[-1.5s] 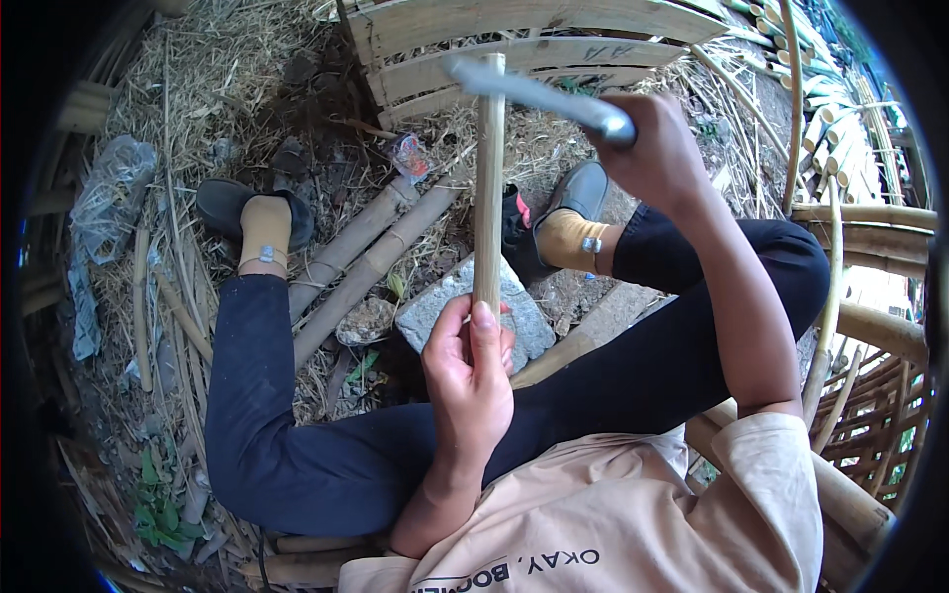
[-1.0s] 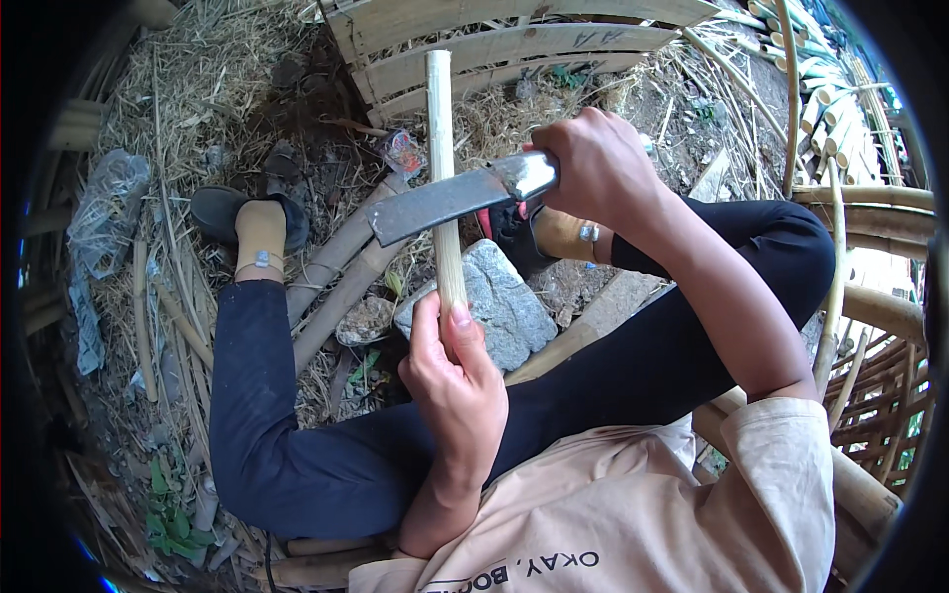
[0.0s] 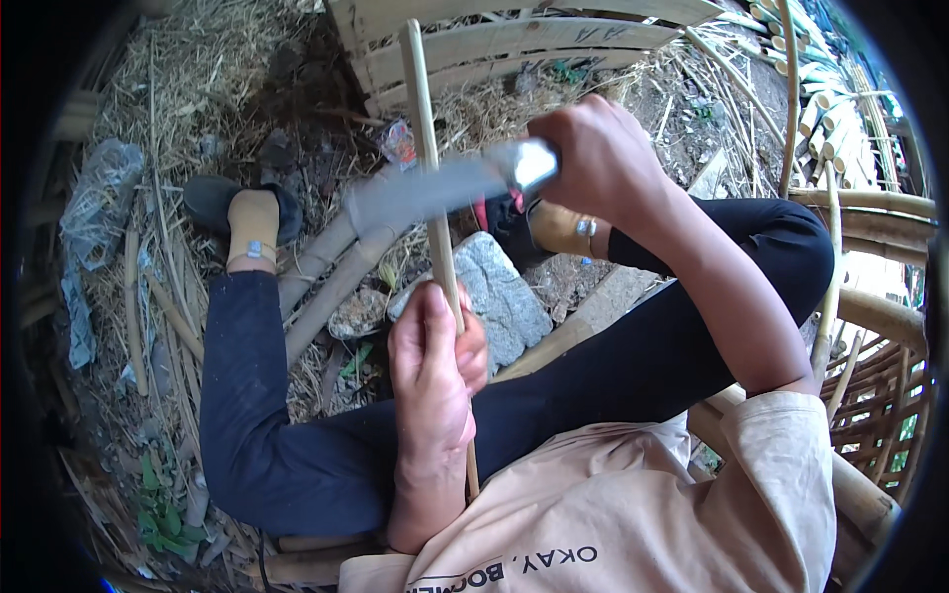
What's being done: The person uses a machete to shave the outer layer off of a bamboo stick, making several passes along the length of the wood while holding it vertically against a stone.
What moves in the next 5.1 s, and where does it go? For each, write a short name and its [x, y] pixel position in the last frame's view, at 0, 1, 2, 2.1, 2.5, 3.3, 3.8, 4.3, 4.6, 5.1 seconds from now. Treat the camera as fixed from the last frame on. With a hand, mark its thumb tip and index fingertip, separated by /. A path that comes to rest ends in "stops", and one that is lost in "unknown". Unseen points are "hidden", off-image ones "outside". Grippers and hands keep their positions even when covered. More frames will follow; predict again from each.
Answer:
bamboo stick: [440, 252] [425, 213] [447, 265] [442, 269] [491, 241] [506, 232] [450, 239] [462, 256] [498, 241] [452, 224]
metal machete: [486, 173] [465, 221] [492, 201] [484, 202] [570, 17] [541, 67] [532, 136] [514, 198] [595, 55] [501, 248]
left hand: [441, 288]/[474, 306] [427, 295]/[457, 315] [442, 298]/[472, 315] [440, 298]/[468, 314] [476, 318]/[502, 333] [498, 325]/[526, 355] [441, 302]/[474, 328] [459, 307]/[487, 336] [495, 317]/[512, 345] [457, 305]/[478, 324]
right hand: [562, 141]/[560, 130] [535, 186]/[532, 175] [551, 177]/[549, 162] [547, 172]/[543, 158] [613, 61]/[614, 50] [614, 94]/[613, 82] [589, 146]/[617, 142] [575, 173]/[570, 162] [630, 89]/[635, 80] [557, 240]/[550, 216]

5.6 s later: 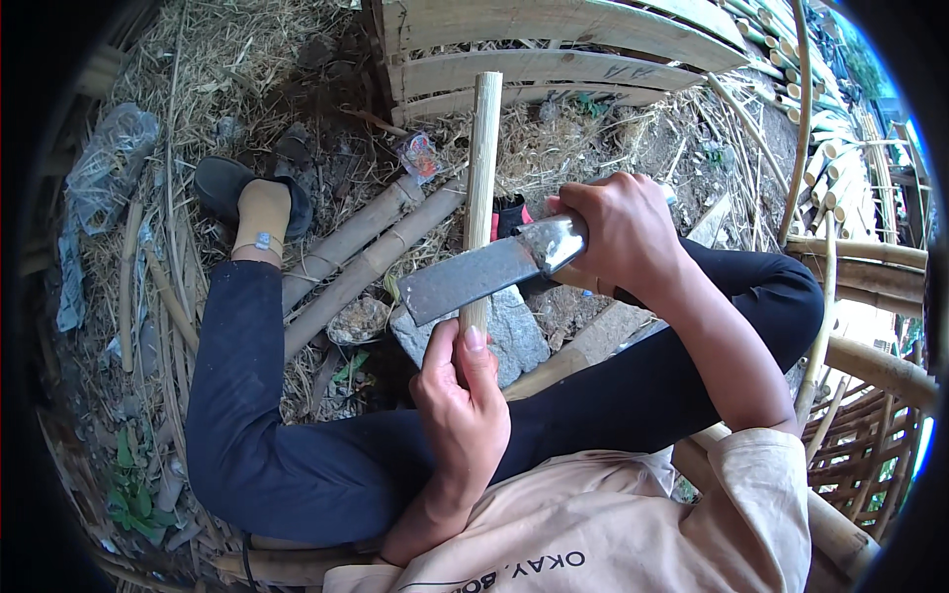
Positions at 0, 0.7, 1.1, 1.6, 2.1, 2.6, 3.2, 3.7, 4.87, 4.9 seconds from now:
bamboo stick: [477, 237] [488, 267] [493, 263] [478, 281] [485, 266] [479, 273] [505, 268] [483, 269] [500, 274] [497, 274]
metal machete: [516, 258] [567, 167] [559, 206] [532, 226] [559, 135] [536, 212] [596, 97] [556, 158] [550, 162] [546, 163]
left hand: [472, 327]/[484, 348] [491, 333]/[497, 336] [489, 329]/[503, 339] [489, 323]/[488, 347] [493, 320]/[493, 339] [482, 324]/[485, 345] [496, 338]/[494, 355] [485, 330]/[491, 351] [503, 329]/[507, 354] [501, 330]/[505, 355]
right hand: [566, 219]/[577, 217] [621, 187]/[619, 174] [625, 209]/[625, 196] [578, 218]/[578, 209] [597, 144]/[596, 134] [572, 181]/[582, 182] [641, 111]/[652, 112] [605, 184]/[601, 172] stops

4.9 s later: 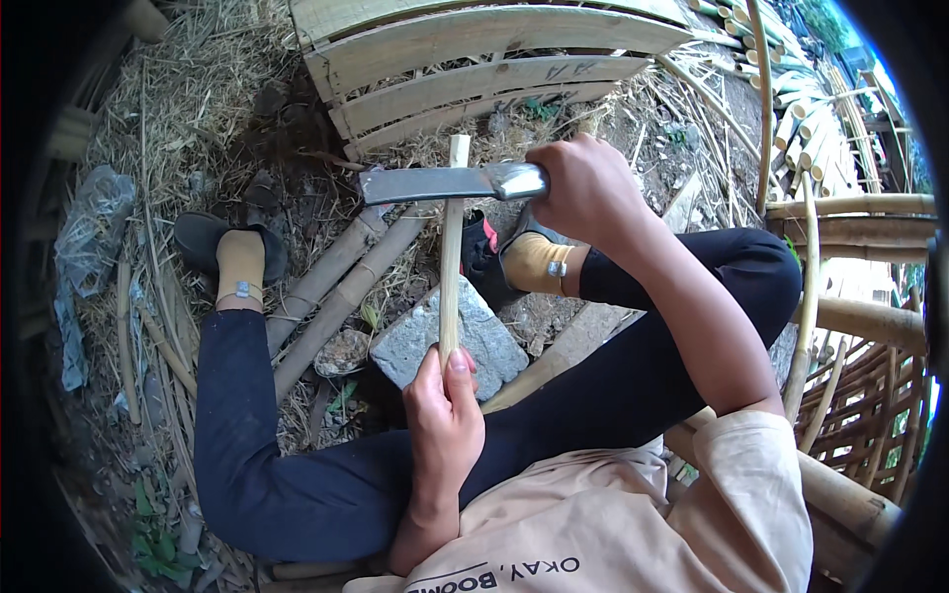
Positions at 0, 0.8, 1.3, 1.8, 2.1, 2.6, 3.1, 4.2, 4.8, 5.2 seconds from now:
bamboo stick: [449, 296] [419, 306] [412, 304] [428, 302] [411, 304] [426, 305] [423, 301] [450, 294] [421, 294] [384, 294]
metal machete: [485, 181] [484, 172] [447, 220] [546, 112] [456, 211] [531, 82] [494, 176] [495, 149] [517, 129] [522, 132]
left hand: [459, 349]/[469, 371] [438, 361]/[451, 382] [427, 350]/[445, 371] [435, 363]/[455, 385] [430, 361]/[448, 381] [448, 370]/[464, 388] [434, 358]/[449, 360] [456, 363]/[469, 367] [435, 359]/[451, 362] [411, 359]/[429, 360]
right hand: [541, 192]/[539, 181] [555, 179]/[547, 160] [508, 212]/[509, 204] [552, 144]/[547, 139] [519, 208]/[509, 193] [577, 120]/[575, 105] [495, 218]/[540, 219] [516, 237]/[550, 247] [525, 197]/[567, 214] [519, 191]/[557, 215]

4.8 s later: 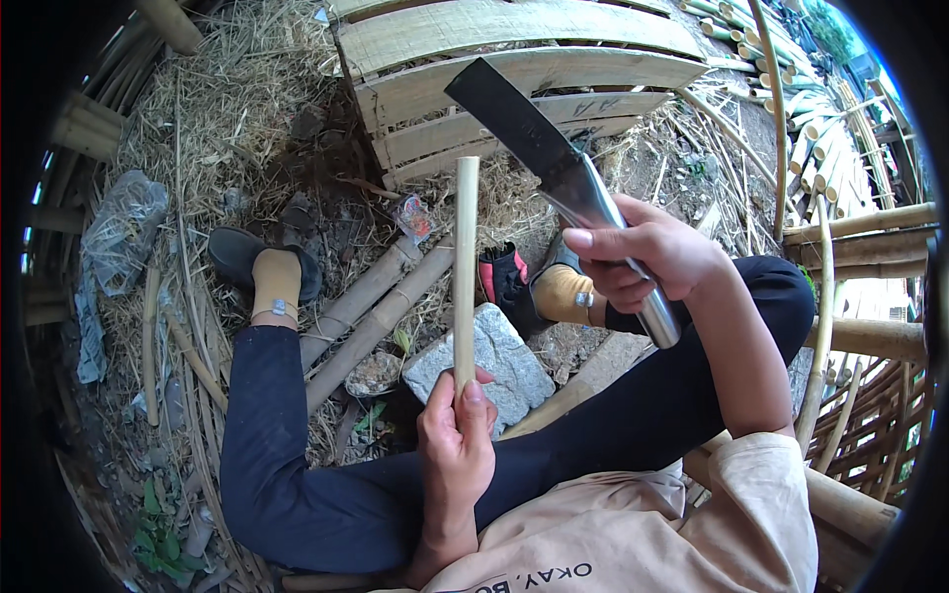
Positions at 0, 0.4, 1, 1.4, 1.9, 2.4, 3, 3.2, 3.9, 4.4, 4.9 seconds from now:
bamboo stick: [464, 319] [430, 317] [449, 342] [453, 344] [458, 329] [458, 346] [458, 326] [456, 329] [461, 327] [477, 330] [472, 323]
metal machete: [560, 170] [563, 172] [502, 296] [502, 293] [576, 131] [499, 303] [598, 121] [547, 214] [515, 235] [649, 155] [515, 236]
left hand: [476, 380]/[489, 384] [453, 379]/[469, 381] [461, 381]/[477, 386] [463, 377]/[469, 385] [468, 382]/[473, 387] [468, 375]/[474, 380] [470, 385]/[473, 387] [464, 379]/[473, 382] [471, 376]/[475, 382] [478, 381]/[484, 388] [475, 372]/[482, 382]
right hand: [567, 233]/[603, 249] [561, 227]/[593, 249] [554, 292]/[549, 276] [546, 276]/[548, 266] [610, 164]/[608, 152] [553, 288]/[555, 278] [626, 156]/[621, 144] [587, 226]/[580, 213] [551, 202]/[545, 191] [612, 165]/[612, 151] [560, 203]/[554, 197]

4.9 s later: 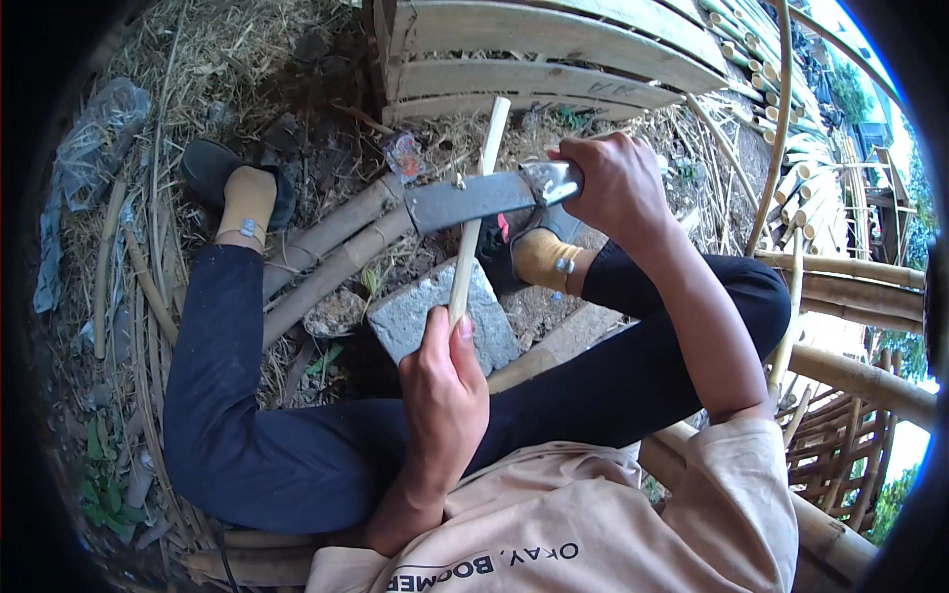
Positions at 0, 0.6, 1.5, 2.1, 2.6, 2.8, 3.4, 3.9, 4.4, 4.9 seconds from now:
bamboo stick: [464, 267] [473, 282] [460, 268] [467, 271] [470, 269] [458, 266] [456, 261] [468, 268] [505, 280] [521, 285]
metal machete: [519, 188] [584, 134] [531, 173] [606, 122] [543, 164] [527, 165] [529, 164] [603, 106] [631, 77] [661, 71]
left hand: [462, 318]/[464, 331] [469, 334]/[469, 344] [467, 325]/[461, 336] [459, 327]/[463, 336] [469, 326]/[471, 336] [464, 322]/[464, 332] [459, 326]/[458, 336] [467, 336]/[470, 341] [494, 346]/[500, 349] [503, 352]/[509, 351]
right hand: [571, 165]/[566, 158] [603, 128]/[609, 117] [589, 153]/[591, 153] [652, 145]/[652, 139] [601, 170]/[598, 163] [594, 169]/[591, 167] [594, 160]/[591, 160] [643, 142]/[647, 137] [592, 126]/[596, 145] [608, 126]/[599, 139]

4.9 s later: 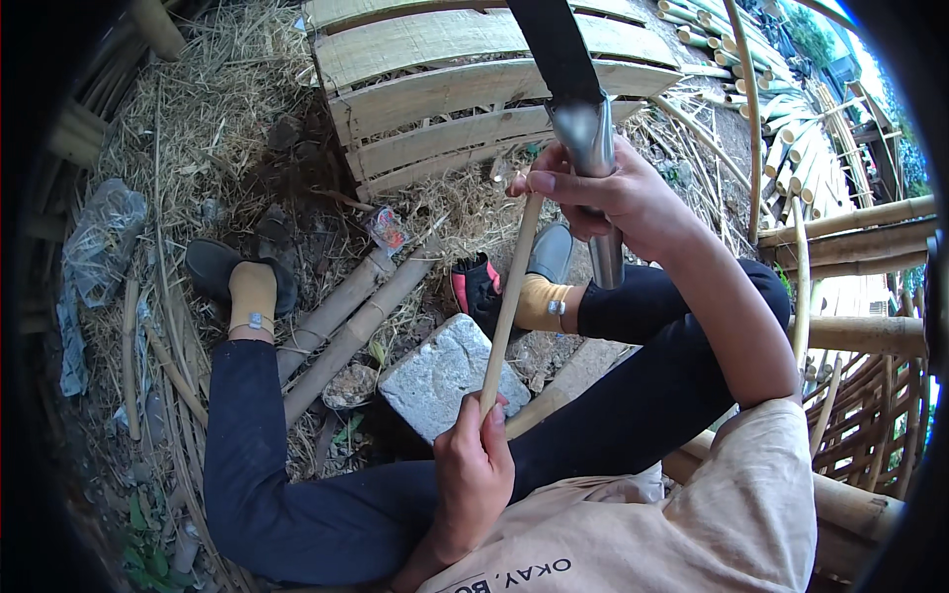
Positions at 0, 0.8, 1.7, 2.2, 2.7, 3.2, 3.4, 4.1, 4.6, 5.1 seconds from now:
bamboo stick: [500, 341] [506, 344] [464, 342] [409, 346] [435, 348] [433, 345] [445, 342] [444, 336] [445, 342] [435, 346]
metal machete: [577, 101] [595, 97] [592, 110] [486, 269] [509, 185] [479, 260] [485, 249] [638, 136] [484, 223] [499, 254]
left hand: [492, 406]/[499, 404] [499, 408]/[506, 408] [465, 406]/[475, 407] [426, 397]/[439, 403] [455, 403]/[466, 419] [445, 397]/[461, 411] [453, 396]/[469, 413] [449, 391]/[467, 409] [456, 393]/[474, 415] [439, 393]/[462, 414]
right hand: [532, 179]/[534, 190] [555, 170]/[538, 172] [542, 168]/[521, 152] [536, 249]/[545, 242] [550, 190]/[548, 186] [531, 248]/[532, 241] [530, 231]/[526, 224] [614, 153]/[617, 151] [542, 196]/[535, 194] [552, 237]/[540, 224]

